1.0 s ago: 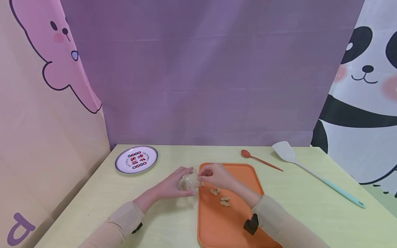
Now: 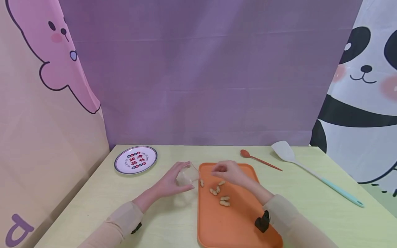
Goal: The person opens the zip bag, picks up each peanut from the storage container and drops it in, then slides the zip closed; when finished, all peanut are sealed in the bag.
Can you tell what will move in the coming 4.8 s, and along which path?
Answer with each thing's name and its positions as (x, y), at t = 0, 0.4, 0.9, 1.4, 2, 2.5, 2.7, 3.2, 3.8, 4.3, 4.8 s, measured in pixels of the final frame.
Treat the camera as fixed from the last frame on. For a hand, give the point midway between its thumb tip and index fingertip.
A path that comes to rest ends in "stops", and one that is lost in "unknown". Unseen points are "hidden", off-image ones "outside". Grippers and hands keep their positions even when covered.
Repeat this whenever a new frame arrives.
peanut in shell: (221, 183) (221, 183) (221, 184) (222, 183) (221, 185) (222, 183) (222, 181) (215, 178) (199, 177) hidden hidden
right hand: (218, 172) (226, 173) (228, 180) (229, 180) (230, 182) (230, 181) (230, 180) (222, 177) (208, 178) (203, 174) (207, 174)

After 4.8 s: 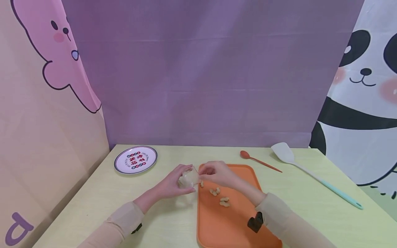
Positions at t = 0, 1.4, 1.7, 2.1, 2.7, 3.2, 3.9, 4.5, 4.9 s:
peanut in shell: (218, 190) (218, 191) (219, 189) (219, 188) (219, 189) (216, 180) (198, 176) hidden hidden
right hand: (207, 175) (225, 188) (226, 187) (226, 186) (227, 187) (223, 179) (206, 175) stops

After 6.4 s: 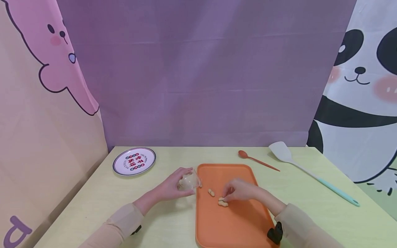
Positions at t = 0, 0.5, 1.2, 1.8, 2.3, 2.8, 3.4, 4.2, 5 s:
peanut in shell: (222, 199) (221, 197) (221, 197) (219, 187) (205, 176) hidden hidden hidden hidden
right hand: (231, 196) (229, 194) (229, 194) (227, 185) (214, 177) (204, 178) (205, 177) (220, 184) (228, 199)

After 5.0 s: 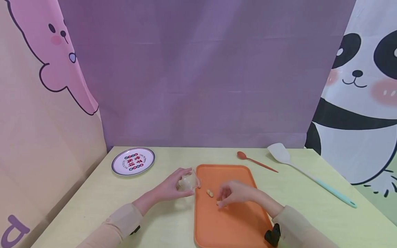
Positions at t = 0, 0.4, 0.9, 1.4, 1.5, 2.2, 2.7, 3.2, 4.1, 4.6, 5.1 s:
peanut in shell: (220, 203) (220, 204) (219, 203) (219, 201) (219, 200) (210, 185) (195, 180) hidden hidden hidden hidden
right hand: (227, 199) (228, 202) (228, 200) (227, 198) (227, 197) (218, 184) (205, 180) (204, 177) (213, 181) (216, 187) (217, 191)

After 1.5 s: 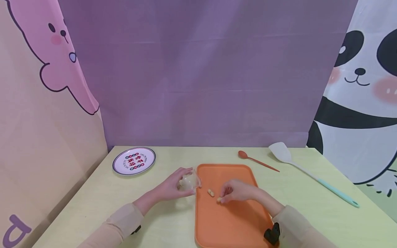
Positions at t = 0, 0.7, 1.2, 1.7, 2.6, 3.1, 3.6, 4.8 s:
peanut in shell: (220, 200) (211, 184) (196, 180) hidden hidden hidden hidden hidden
right hand: (228, 197) (219, 184) (206, 179) (205, 177) (214, 181) (217, 187) (218, 191) (220, 193)

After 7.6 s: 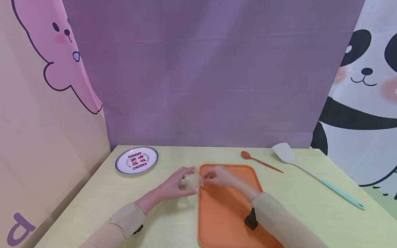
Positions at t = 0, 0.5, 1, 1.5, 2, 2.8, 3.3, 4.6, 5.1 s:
peanut in shell: (203, 185) (203, 186) (203, 189) (204, 190) (209, 190) (206, 181) (197, 178) hidden hidden
left hand: (203, 177) (203, 177) (203, 177) (203, 177) (203, 177) (204, 177) (203, 177) (203, 175) (195, 169)
right hand: (214, 180) (211, 185) (212, 188) (214, 189) (218, 189) (215, 182) (206, 177) (208, 184) (205, 183)

